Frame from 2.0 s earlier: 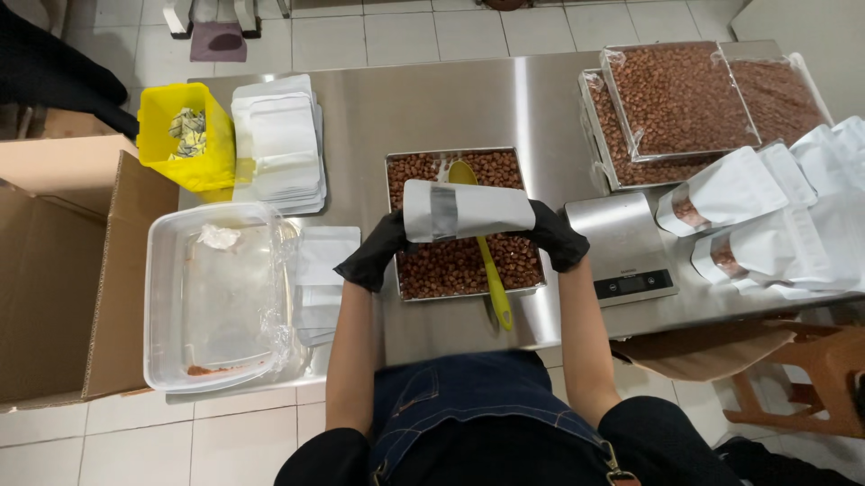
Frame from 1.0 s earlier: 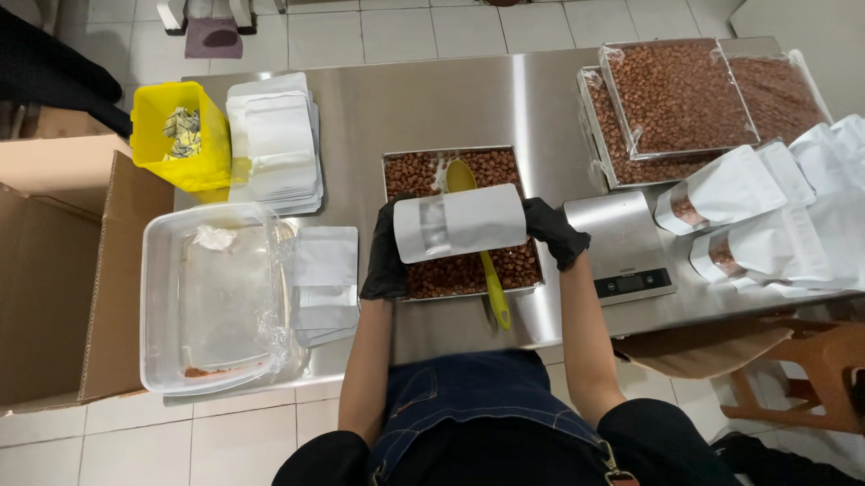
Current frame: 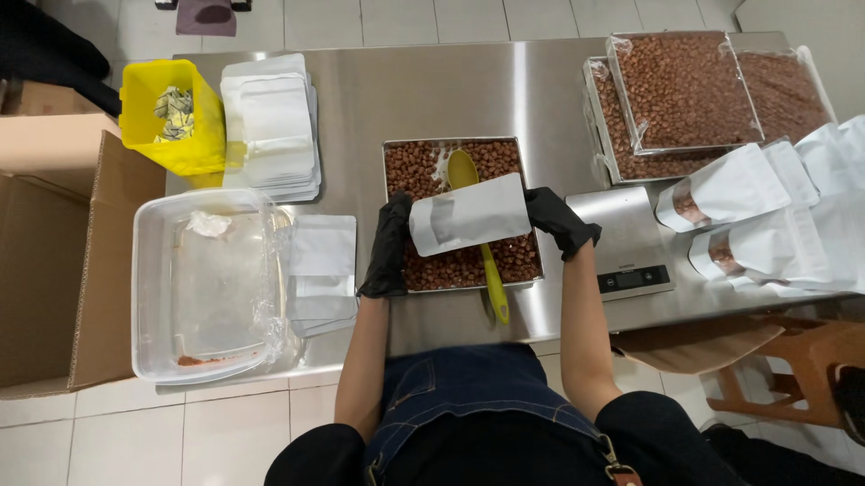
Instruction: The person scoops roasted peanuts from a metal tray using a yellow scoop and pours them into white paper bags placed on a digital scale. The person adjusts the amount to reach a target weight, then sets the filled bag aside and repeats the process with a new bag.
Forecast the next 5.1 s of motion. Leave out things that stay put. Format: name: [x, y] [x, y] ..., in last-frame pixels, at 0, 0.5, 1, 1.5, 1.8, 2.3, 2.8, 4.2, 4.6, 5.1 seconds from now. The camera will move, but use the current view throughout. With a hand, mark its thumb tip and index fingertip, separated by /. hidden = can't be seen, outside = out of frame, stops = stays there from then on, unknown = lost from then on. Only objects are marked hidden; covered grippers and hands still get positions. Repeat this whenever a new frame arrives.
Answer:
white stand-up pouch with window: [469, 215] [465, 209] [468, 209] [422, 199] [407, 213] [401, 213] [410, 209] [418, 196] [428, 198] [448, 206]
long yellow spoon: [484, 247] [484, 247] [484, 247] [487, 237] [496, 239] [514, 219] [516, 185] [524, 165] [588, 161] [605, 159]
left hand: [398, 192]/[400, 190] [416, 198]/[400, 191] [464, 256]/[447, 179] [426, 234]/[390, 172] [427, 232]/[378, 182] [423, 237]/[371, 183] [424, 234]/[385, 185] [422, 230]/[387, 176] [421, 234]/[398, 180] [445, 240]/[419, 188]
right hand: [512, 201]/[513, 206] [504, 199]/[512, 202] [485, 207]/[484, 203] [487, 229]/[493, 210] [477, 232]/[479, 199] [500, 210]/[487, 195] [513, 170]/[504, 155] [468, 166]/[469, 165] [528, 163]/[529, 160] [536, 163]/[534, 163]

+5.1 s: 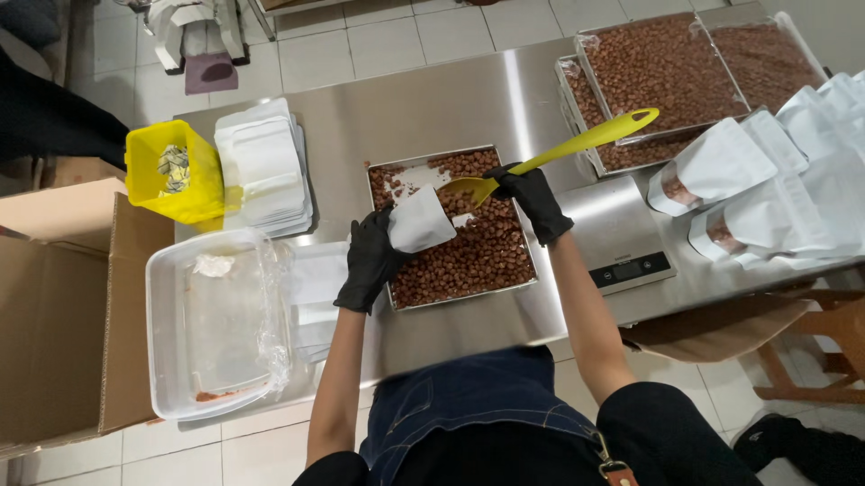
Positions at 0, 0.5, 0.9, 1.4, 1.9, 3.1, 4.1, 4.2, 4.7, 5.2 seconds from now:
white stand-up pouch with window: [419, 220] [425, 217] [407, 210] [402, 207] [412, 202] [441, 204] [495, 183] [486, 184] [489, 179] [490, 175]
long yellow spoon: [547, 157] [532, 164] [529, 200] [535, 189] [506, 208] [470, 221] [454, 213] stops
left hand: [420, 253]/[388, 207] [420, 249]/[396, 202] [415, 234]/[376, 198] [411, 242]/[371, 205] [417, 228]/[376, 195] [447, 237]/[408, 185] [464, 210]/[463, 195] [464, 218]/[462, 205] [456, 215]/[458, 196] [454, 212]/[456, 193]
right hand: [489, 169]/[491, 169] [456, 194]/[458, 186] [459, 198]/[460, 183] [490, 174]/[492, 163] [441, 222]/[441, 199] [483, 244]/[490, 229] [499, 243]/[517, 220] [503, 238]/[517, 216] [501, 218]/[508, 196] [502, 214]/[505, 201]

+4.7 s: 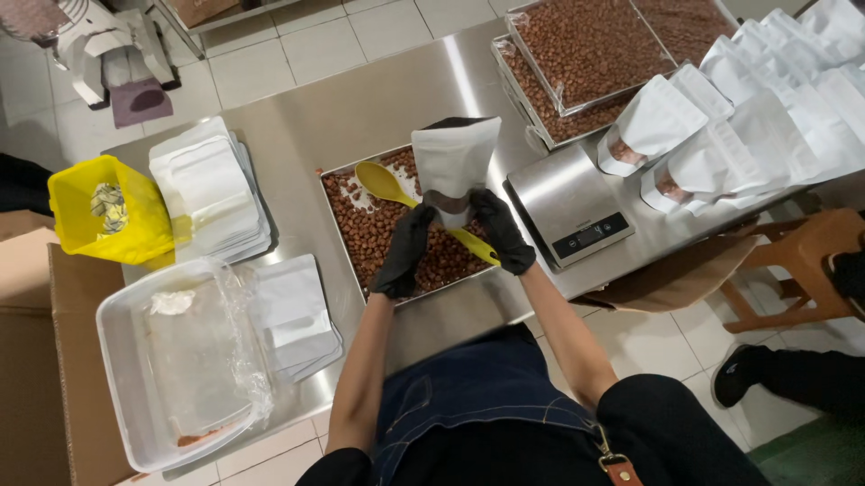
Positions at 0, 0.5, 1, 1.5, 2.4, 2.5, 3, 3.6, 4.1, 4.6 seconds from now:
white stand-up pouch with window: [454, 167] [454, 164] [466, 149] [509, 154] [561, 165] [562, 165] stops
long yellow spoon: [424, 213] [424, 213] [424, 213] [424, 213] [424, 213] [424, 213] [424, 213] [416, 210] [396, 231] [408, 204]
left hand: [427, 208]/[426, 189] [424, 206]/[422, 186] [451, 190]/[439, 180] [485, 182]/[480, 180] [546, 186]/[536, 186] [547, 185]/[535, 185] [522, 195]/[514, 187] [370, 263]/[364, 248] [369, 256]/[345, 229] [380, 227]/[369, 207]
right hand: [472, 205]/[475, 182] [472, 201]/[472, 187] [486, 191]/[487, 169] [527, 180]/[534, 164] [584, 177]/[582, 161] [581, 179]/[581, 161] [626, 185]/[628, 181] [453, 232]/[459, 217] [442, 270]/[431, 243] [452, 203]/[439, 191]

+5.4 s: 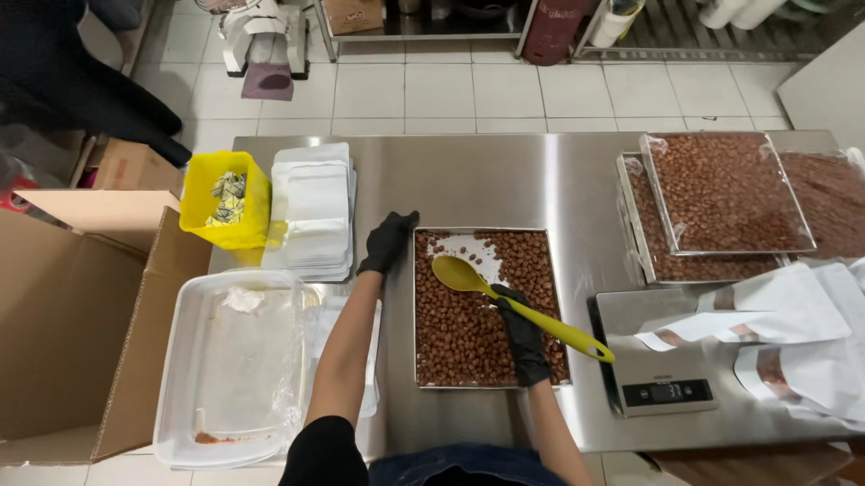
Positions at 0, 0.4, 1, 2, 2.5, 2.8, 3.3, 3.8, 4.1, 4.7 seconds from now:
white stand-up pouch with window: [689, 329] [689, 329] [689, 329] [689, 329] [689, 329] [689, 329] [689, 329] [689, 329] [711, 322] [707, 318]
long yellow spoon: [522, 309] [528, 299] [499, 281] [528, 307] [555, 359] [565, 359] [658, 387] outside outside outside
left hand: [421, 211]/[408, 221] [417, 216]/[414, 216] [412, 268]/[413, 248] [417, 322]/[414, 295] [429, 323]/[454, 306] [448, 341]/[456, 311] [491, 332]/[507, 307] [714, 338]/[735, 313] [743, 331]/[770, 310] [746, 328]/[773, 313]
right hand: [501, 301]/[500, 287] [499, 288]/[499, 276] [468, 271]/[468, 264] [512, 307]/[508, 298] [499, 344]/[502, 341] [516, 344]/[518, 332] [620, 367]/[612, 352] outside/[852, 411] outside outside

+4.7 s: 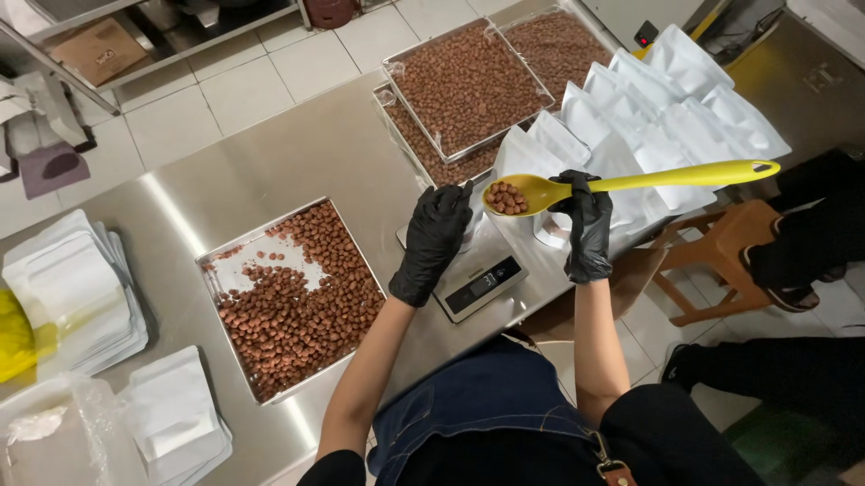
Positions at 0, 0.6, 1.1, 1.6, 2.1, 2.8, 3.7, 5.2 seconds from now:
long yellow spoon: [627, 181] [620, 170] [622, 163] [620, 158] [617, 159] [626, 160] [624, 159] [614, 97]
left hand: [467, 209]/[472, 188] [462, 191]/[467, 181] [476, 187]/[470, 191] [473, 184]/[469, 184] [473, 185]/[470, 184] [475, 195]/[476, 190] [480, 203]/[479, 180] [473, 225]/[492, 205]
right hand: [578, 177]/[568, 174] [571, 170]/[561, 166] [574, 162]/[566, 159] [571, 159]/[561, 156] [567, 161]/[558, 157] [577, 162]/[569, 159] [574, 162]/[564, 157] [542, 137]/[532, 141]

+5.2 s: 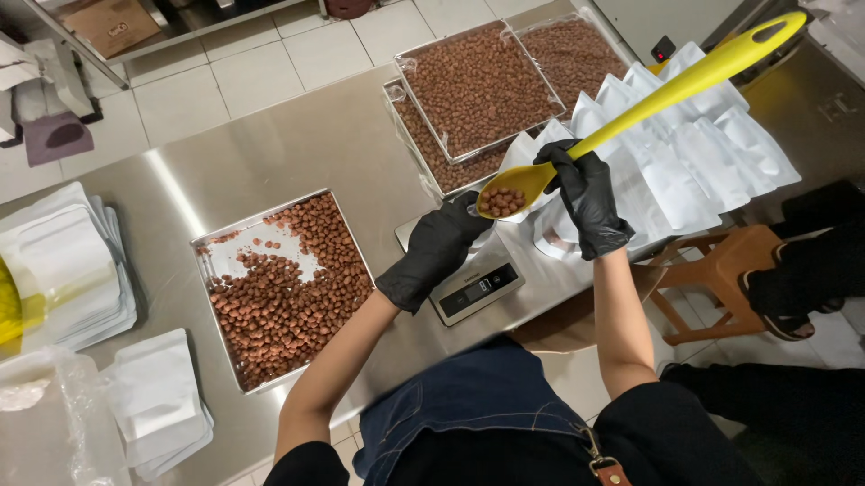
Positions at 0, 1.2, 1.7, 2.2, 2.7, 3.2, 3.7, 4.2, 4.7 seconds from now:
white stand-up pouch with window: [478, 232] [474, 233] [471, 216] [469, 220] [453, 224] stops
long yellow spoon: [632, 116] [594, 180] [638, 230] [625, 291] [488, 338] [348, 264] [352, 265] [377, 273] [348, 271]
left hand: [477, 234]/[497, 216] [472, 227]/[478, 213] [459, 216]/[472, 203] [465, 216]/[480, 196] [290, 282]/[297, 262] [256, 319]/[226, 303] [273, 316]/[230, 299] [279, 317]/[239, 297] [278, 315]/[239, 297]
right hand: [554, 152]/[544, 154] [507, 184]/[504, 166] [600, 205]/[592, 194] [577, 260]/[575, 249] [441, 312]/[444, 299] [308, 256]/[306, 240] [309, 266]/[303, 259] [334, 260]/[337, 255] [303, 271]/[296, 262]

